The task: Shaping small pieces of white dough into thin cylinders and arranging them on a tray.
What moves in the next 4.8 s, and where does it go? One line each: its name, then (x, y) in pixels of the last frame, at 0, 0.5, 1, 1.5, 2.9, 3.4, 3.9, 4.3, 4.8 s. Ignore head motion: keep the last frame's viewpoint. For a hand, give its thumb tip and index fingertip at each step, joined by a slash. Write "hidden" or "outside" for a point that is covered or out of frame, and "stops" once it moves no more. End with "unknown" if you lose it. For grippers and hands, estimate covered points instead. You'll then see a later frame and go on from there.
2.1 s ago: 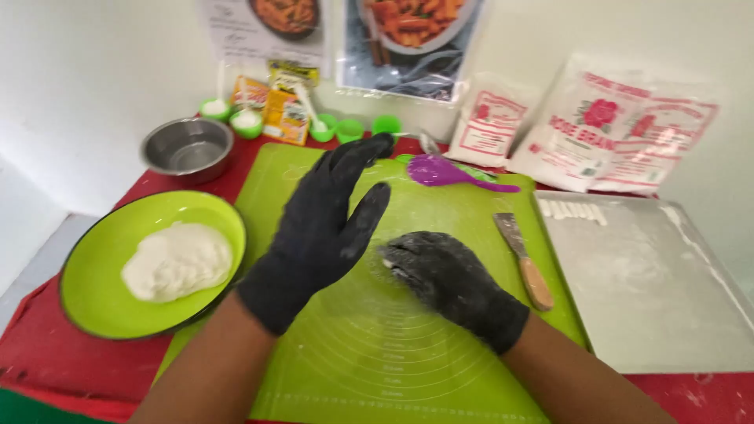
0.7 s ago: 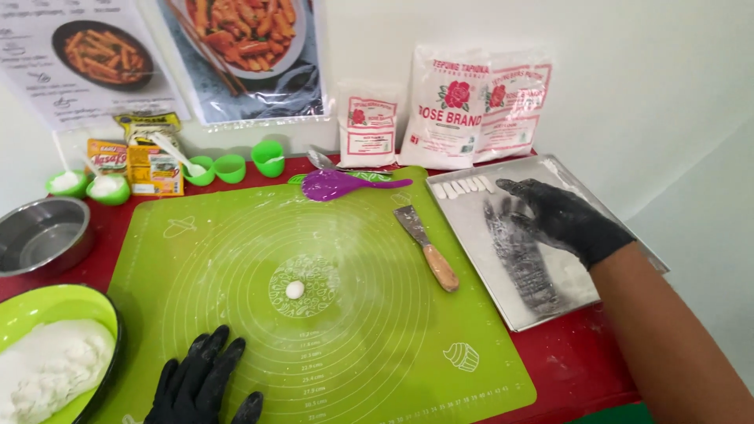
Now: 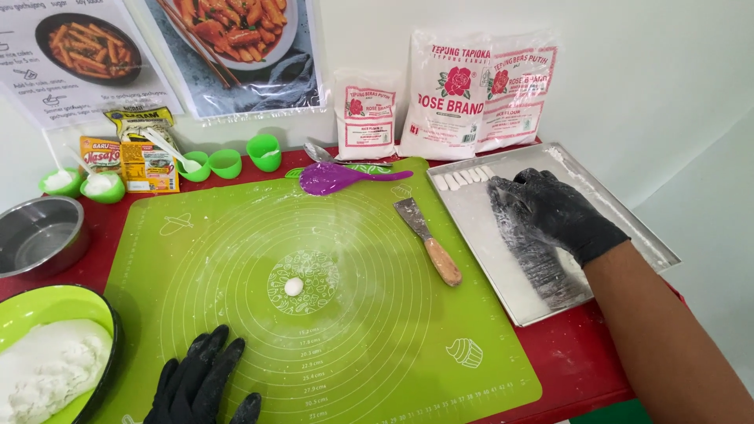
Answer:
small white dough piece: (293, 286) (293, 286) (293, 286) (293, 286) hidden hidden (311, 306) stops
left hand: (255, 395)/(238, 344) (255, 394)/(238, 344) (257, 394)/(239, 344) (266, 394)/(234, 339) (267, 403)/(222, 345) stops
right hand: (514, 210)/(495, 185) (514, 200)/(504, 192) (521, 216)/(501, 182) (499, 185)/(482, 160) (217, 326)/(186, 282) (228, 336)/(209, 279) (339, 362)/(303, 310) (224, 337)/(196, 282) (169, 287)/(144, 234)

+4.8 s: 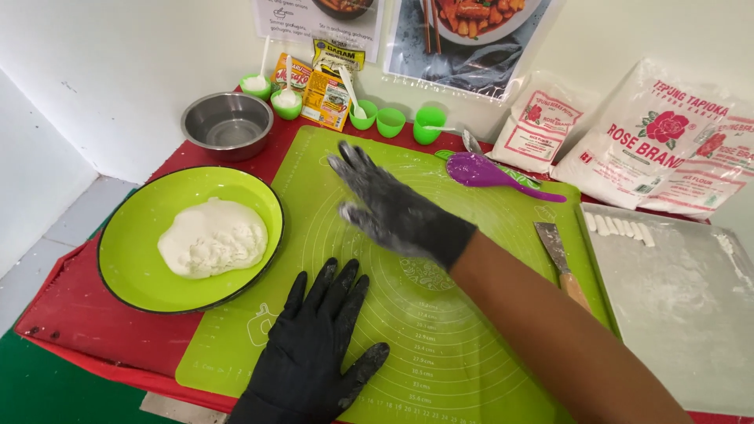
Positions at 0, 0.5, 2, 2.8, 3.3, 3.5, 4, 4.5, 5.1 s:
small white dough piece: (435, 283) (432, 284) hidden hidden (400, 238) (400, 238) (403, 238) (415, 250) (431, 266)
right hand: (339, 209)/(331, 154) (452, 367)/(437, 298) (407, 312)/(393, 245) (407, 318)/(396, 248) (363, 196)/(345, 150) (381, 219)/(393, 194) (394, 245)/(400, 227) (412, 285)/(392, 241) (425, 284)/(429, 251)

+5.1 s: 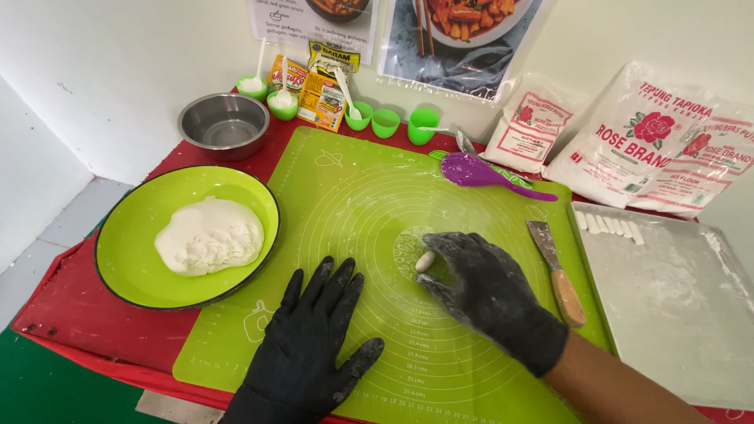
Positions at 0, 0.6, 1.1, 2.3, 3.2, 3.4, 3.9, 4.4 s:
small white dough piece: (425, 261) (421, 264) (450, 288) hidden hidden (385, 239) (384, 233) (386, 230)
right hand: (419, 279)/(423, 248) (413, 302)/(408, 241) (475, 346)/(467, 282) (391, 285)/(377, 226) (352, 256)/(344, 200) (309, 196)/(293, 153) (376, 213)/(389, 189) (378, 235)/(386, 215)

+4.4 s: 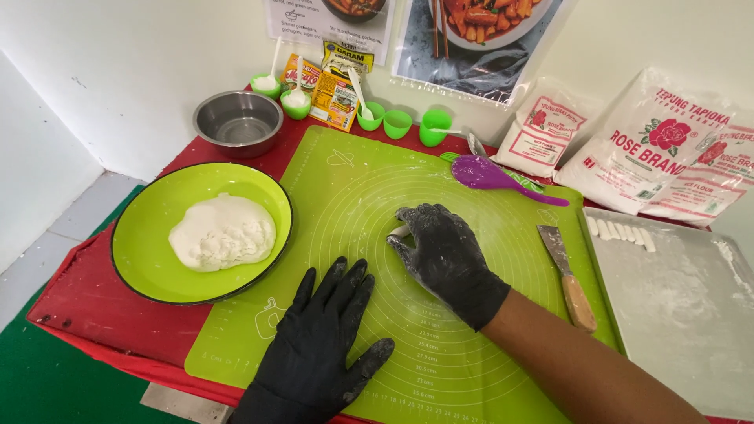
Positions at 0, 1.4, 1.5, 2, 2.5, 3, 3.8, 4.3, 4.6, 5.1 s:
small white dough piece: (399, 232) hidden hidden hidden (450, 290) (428, 265) (399, 232) (395, 234) (395, 234) (398, 243)
right hand: (391, 238)/(400, 217) (341, 233)/(334, 185) (331, 206)/(316, 165) (386, 282)/(375, 222) (492, 341)/(479, 282) (371, 273)/(360, 215) (388, 240)/(402, 200) (384, 238)/(395, 213) (381, 241)/(392, 215) (422, 268)/(399, 238)

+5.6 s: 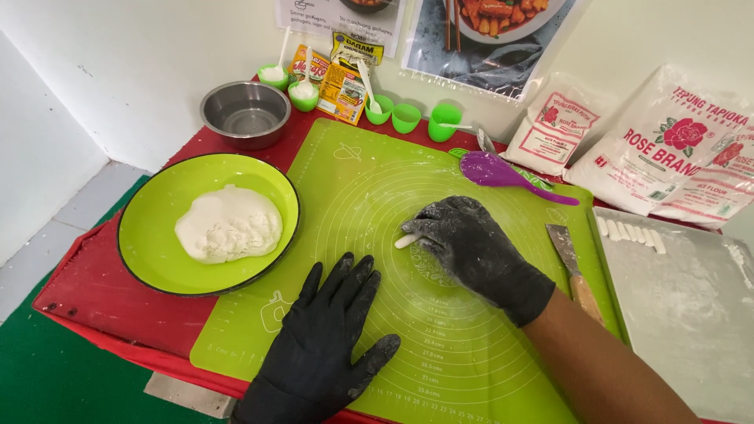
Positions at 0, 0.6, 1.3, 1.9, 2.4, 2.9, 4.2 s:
small white dough piece: (406, 240) (406, 239) (437, 280) (397, 232) (417, 268) (434, 291) (431, 279)
left hand: (397, 340)/(378, 278) (395, 340)/(379, 279) (396, 340)/(377, 278) (394, 334)/(366, 268) stops
right hand: (408, 241)/(399, 246) (417, 239)/(397, 218) (447, 318)/(439, 255) (331, 170)/(313, 124) (433, 331)/(418, 260) (423, 326)/(413, 252) (450, 373)/(429, 294)

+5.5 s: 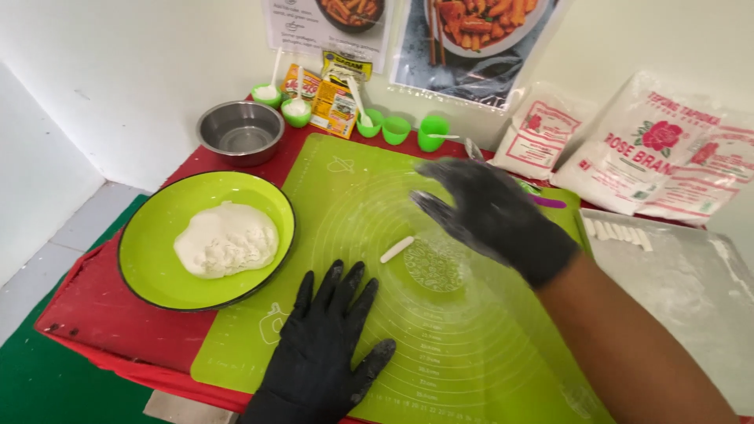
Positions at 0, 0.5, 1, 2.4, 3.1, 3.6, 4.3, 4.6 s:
metal scraper with wooden handle: hidden (564, 263) (500, 260) (550, 241) (532, 203) (466, 204) (458, 208) (456, 207)
left hand: (391, 344)/(375, 284) (515, 248)/(523, 186) (426, 204)/(418, 168) (421, 188)/(418, 169) (422, 168)/(426, 162) (386, 210)/(375, 205) (391, 223)/(382, 195) (391, 223)/(382, 192)
right hand: (417, 197)/(425, 166) (543, 281)/(548, 230) (508, 273)/(499, 253) (535, 254)/(541, 237) (508, 209)/(514, 209) (440, 212)/(450, 203) stops

